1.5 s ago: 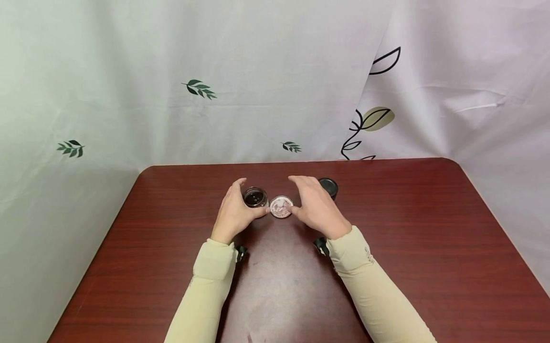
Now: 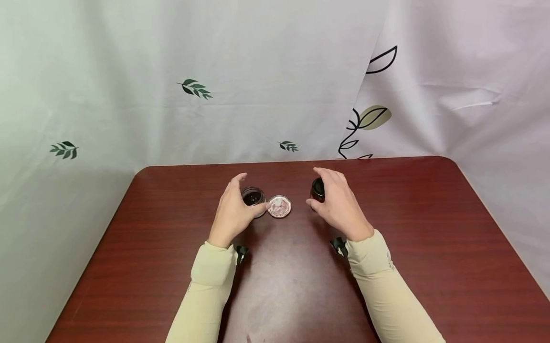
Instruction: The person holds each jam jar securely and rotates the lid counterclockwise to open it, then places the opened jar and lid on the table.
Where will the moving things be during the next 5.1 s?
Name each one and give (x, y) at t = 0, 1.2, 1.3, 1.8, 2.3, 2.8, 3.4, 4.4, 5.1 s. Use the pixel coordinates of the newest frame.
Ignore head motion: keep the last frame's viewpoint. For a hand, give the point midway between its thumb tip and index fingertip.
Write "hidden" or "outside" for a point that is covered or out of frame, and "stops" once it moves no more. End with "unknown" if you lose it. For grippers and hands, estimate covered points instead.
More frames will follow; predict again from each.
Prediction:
left hand: (252, 188) (270, 189) (272, 189) (280, 189) (290, 191) (298, 193) (304, 194) (314, 195) (315, 198)

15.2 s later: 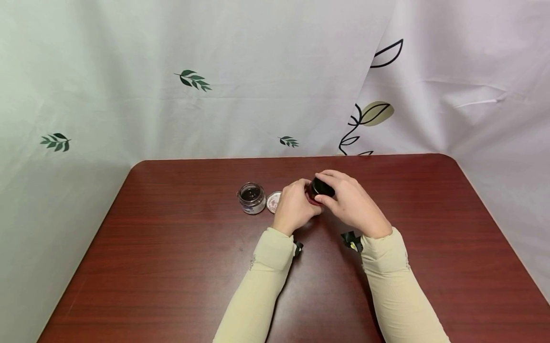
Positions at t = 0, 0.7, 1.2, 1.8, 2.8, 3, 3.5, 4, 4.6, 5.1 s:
black jar lid with white lining: (323, 187) (322, 188) (321, 187) (323, 186) (325, 185) (325, 185) (326, 183) (328, 182) (334, 181) (338, 183)
right hand: (314, 187) (313, 187) (313, 186) (315, 185) (316, 184) (316, 185) (317, 182) (320, 181) (327, 179) (332, 182)

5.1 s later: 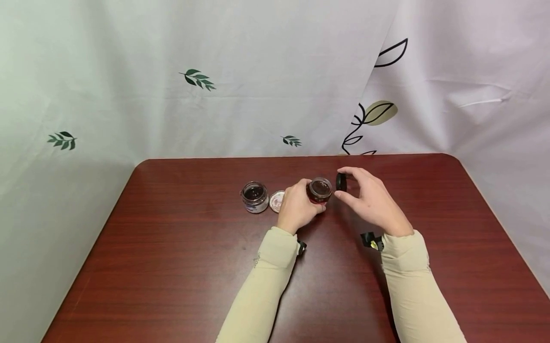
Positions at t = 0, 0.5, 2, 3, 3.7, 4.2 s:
black jar lid with white lining: (341, 182) (344, 185) (339, 197) (339, 201) stops
right hand: (335, 181) (339, 184) (338, 196) (339, 201) stops

